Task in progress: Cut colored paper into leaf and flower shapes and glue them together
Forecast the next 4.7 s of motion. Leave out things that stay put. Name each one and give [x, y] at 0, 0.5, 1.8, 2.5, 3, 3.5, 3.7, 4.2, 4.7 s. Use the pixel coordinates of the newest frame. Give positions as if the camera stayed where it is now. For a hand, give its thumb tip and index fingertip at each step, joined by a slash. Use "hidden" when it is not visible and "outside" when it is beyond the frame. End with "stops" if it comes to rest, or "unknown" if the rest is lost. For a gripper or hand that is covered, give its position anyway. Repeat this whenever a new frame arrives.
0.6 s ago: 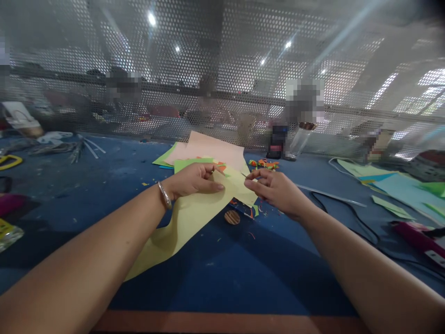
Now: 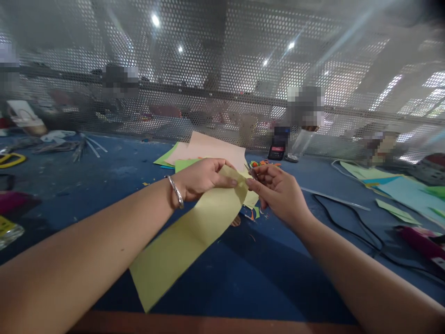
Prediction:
long pale yellow paper sheet: [189, 237] [200, 253] [179, 254] [178, 254] [178, 253] [177, 254] [177, 255] [181, 256] [187, 257]
dark red thread snips: [259, 178] [249, 183] [247, 190] [247, 191] stops
left hand: [246, 185]/[241, 177] [232, 190]/[232, 186] [228, 190]/[228, 190] [229, 191]/[228, 193] [229, 191]/[228, 194] [230, 194]/[229, 196] [230, 194]/[229, 197] [232, 196]/[229, 199] [234, 199]/[231, 202]
right hand: [246, 181]/[251, 177] [237, 189]/[242, 180] [235, 196]/[236, 193] [234, 197]/[236, 197] [235, 197]/[236, 197] stops

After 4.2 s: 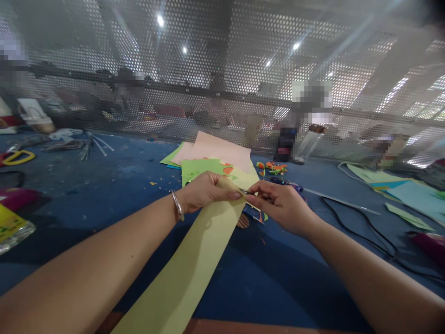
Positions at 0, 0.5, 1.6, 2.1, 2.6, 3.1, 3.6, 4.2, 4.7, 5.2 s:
long pale yellow paper sheet: [194, 257] [200, 258] [194, 257] [196, 257] [200, 257] [201, 257] [200, 258] [206, 258] stops

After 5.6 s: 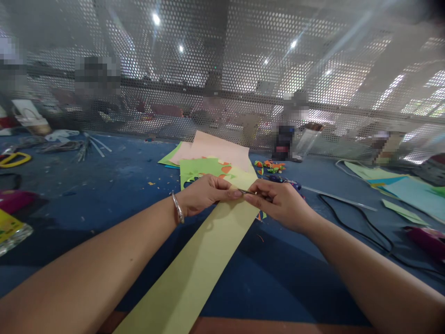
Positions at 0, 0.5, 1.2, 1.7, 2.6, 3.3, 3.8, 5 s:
long pale yellow paper sheet: [203, 257] [204, 257] [197, 262] [197, 260] [199, 260] [175, 244] [173, 252] [173, 252]
dark red thread snips: [259, 195] [258, 196] [257, 199] [257, 198] [257, 199] [259, 197] [253, 206] [252, 236]
thin pale yellow paper strip: hidden hidden hidden hidden hidden [215, 182] [228, 186] [232, 196]
left hand: [247, 196]/[240, 202] [248, 197]/[238, 206] [249, 202]/[236, 210] [245, 202]/[229, 211] [249, 203]/[233, 213] [213, 181]/[206, 190] [248, 196]/[239, 193] [235, 189]/[236, 189]
right hand: [245, 197]/[250, 203] [245, 199]/[250, 204] [243, 202]/[247, 206] [244, 202]/[248, 206] [243, 202]/[248, 206] [245, 200]/[249, 204] [242, 209]/[244, 209] [238, 215]/[234, 203]

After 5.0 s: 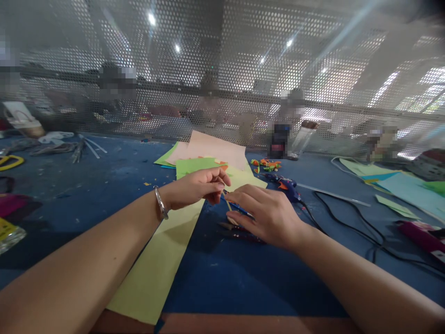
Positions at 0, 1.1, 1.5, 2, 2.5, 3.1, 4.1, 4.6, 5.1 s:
thin pale yellow paper strip: [225, 195] [228, 194] [233, 195] [234, 192] [235, 196] [238, 199] [233, 187] [209, 169] [211, 170]
left hand: [228, 188]/[229, 188] [231, 178]/[225, 184] [242, 189]/[236, 199] [240, 195]/[239, 205] [240, 202]/[236, 211] [239, 205]/[235, 207] [241, 200]/[239, 187] [219, 174]/[213, 168] [218, 175]/[215, 171]
right hand: [231, 213]/[227, 202] [240, 204]/[235, 204] [240, 202]/[236, 206] [240, 197]/[239, 199] [235, 202]/[238, 199] [238, 194]/[240, 197] [238, 194]/[241, 197] [251, 211]/[250, 212] [256, 210]/[251, 209]

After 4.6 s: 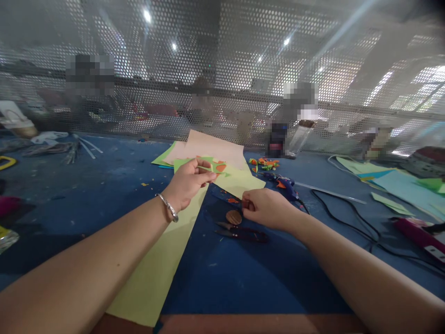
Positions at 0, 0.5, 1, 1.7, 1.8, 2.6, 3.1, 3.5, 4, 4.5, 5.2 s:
thin pale yellow paper strip: [207, 169] [209, 169] [213, 173] [219, 186] [220, 186] [224, 195] [225, 221] stops
thin blue quilling stick: [231, 199] [238, 195] [239, 196] [240, 188] [240, 188] [239, 188] [237, 186] [237, 187] [235, 196] [234, 190] [216, 205]
left hand: [217, 174]/[211, 168] [216, 175]/[213, 170] [220, 179]/[218, 175] [229, 192]/[225, 187] [230, 195]/[227, 189] [229, 174]/[228, 191] [231, 193]/[229, 196] [231, 187]/[227, 180] [221, 198]/[221, 200] [212, 179]/[209, 184] [201, 163]/[200, 166]
right hand: [250, 210]/[249, 212] [254, 210]/[249, 208] [256, 209]/[251, 202] [251, 194]/[244, 192] [252, 195]/[245, 192] [253, 194]/[246, 193] [251, 193]/[248, 194] [248, 193]/[244, 196] [245, 199]/[245, 207] [239, 204]/[244, 204] [233, 214]/[232, 217]

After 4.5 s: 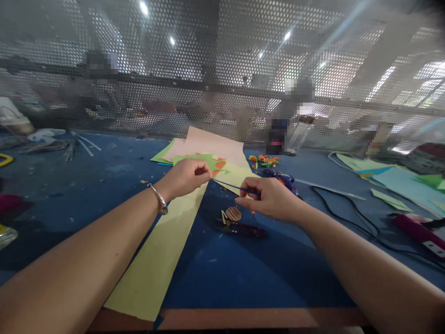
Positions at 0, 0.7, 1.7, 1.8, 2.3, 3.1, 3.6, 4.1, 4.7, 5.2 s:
thin pale yellow paper strip: [224, 217] [223, 216] [234, 195] [234, 195] [235, 190] [226, 183] [227, 189] [226, 189] [220, 191] [222, 193]
thin blue quilling stick: [233, 186] [215, 201] [233, 179] [233, 179] [234, 175] [235, 179] [235, 181] [237, 186] [234, 188] [234, 190]
left hand: [210, 175]/[208, 180] [199, 159]/[199, 162] [234, 202]/[241, 185] [233, 201]/[239, 183] [236, 197]/[237, 181] [233, 180]/[229, 174] [233, 182]/[229, 176] [237, 180]/[228, 185] [235, 184]/[228, 183] [231, 190]/[226, 185]
right hand: [238, 200]/[243, 200] [232, 210]/[231, 213] [239, 196]/[238, 198] [238, 193]/[239, 198] [238, 190]/[239, 195] [241, 181]/[241, 195] [241, 182]/[243, 196] [238, 187]/[246, 201] [238, 188]/[248, 201] [238, 192]/[239, 200]

